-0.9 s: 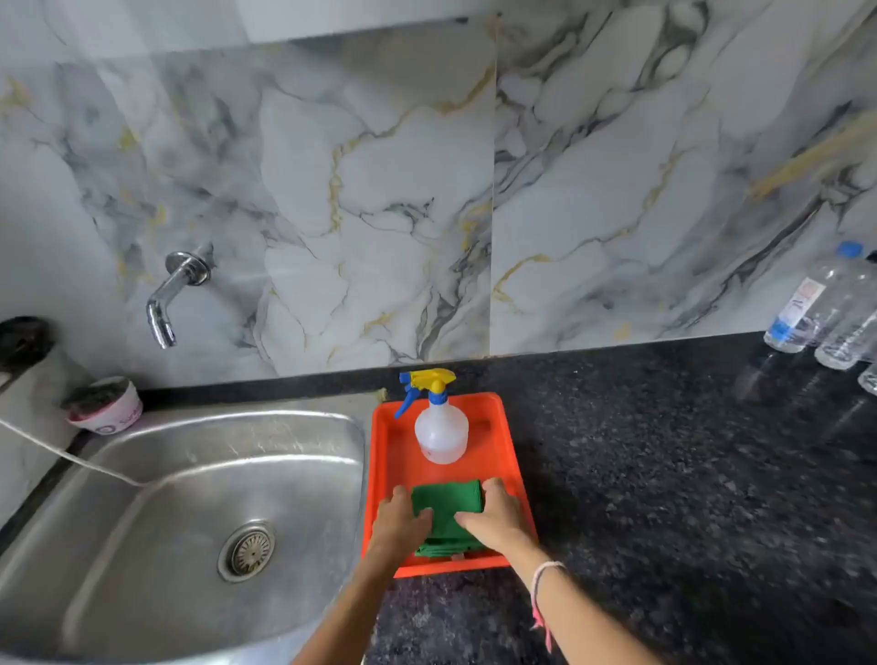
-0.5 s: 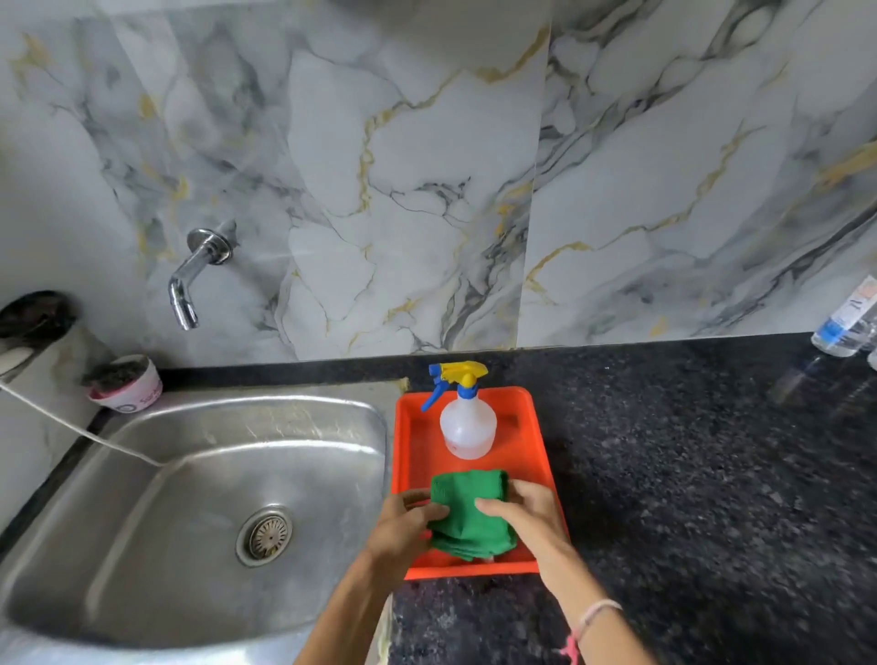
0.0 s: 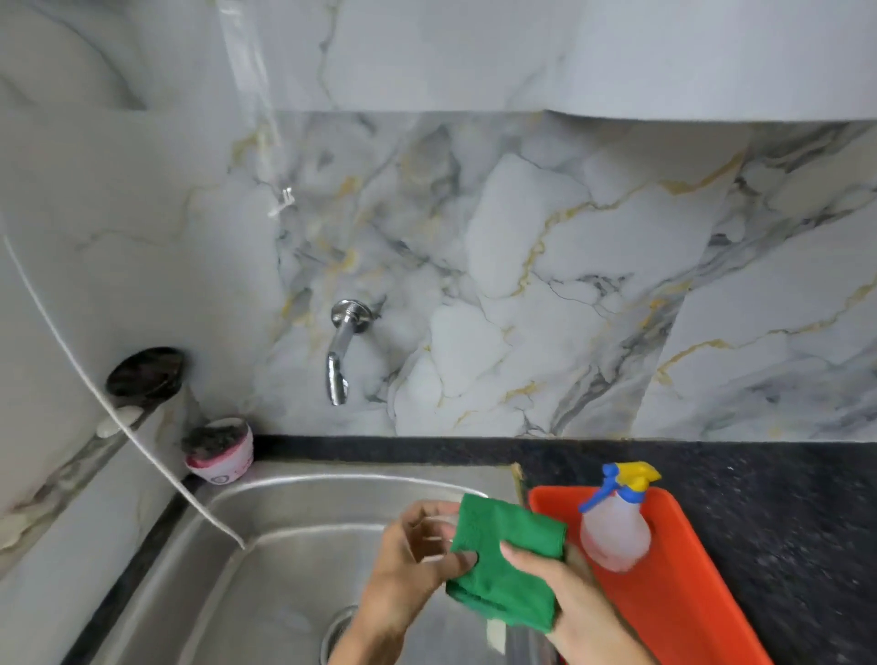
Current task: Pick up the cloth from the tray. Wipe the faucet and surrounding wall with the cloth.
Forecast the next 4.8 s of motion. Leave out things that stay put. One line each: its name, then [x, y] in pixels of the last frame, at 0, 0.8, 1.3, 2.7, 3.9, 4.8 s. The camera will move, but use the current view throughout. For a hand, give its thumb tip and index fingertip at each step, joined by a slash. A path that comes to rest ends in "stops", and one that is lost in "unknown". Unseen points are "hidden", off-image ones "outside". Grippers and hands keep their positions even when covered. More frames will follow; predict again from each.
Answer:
green cloth: [506, 559] [333, 318] [367, 327] [331, 326] [389, 444] [333, 410]
left hand: [478, 572]/[462, 524] [299, 240]/[290, 201] [296, 241]/[287, 199] stops
right hand: [494, 567]/[487, 532] [346, 332]/[320, 324] [377, 330]/[357, 305] [300, 350]/[325, 316] [390, 428]/[375, 428] [342, 386]/[326, 386]

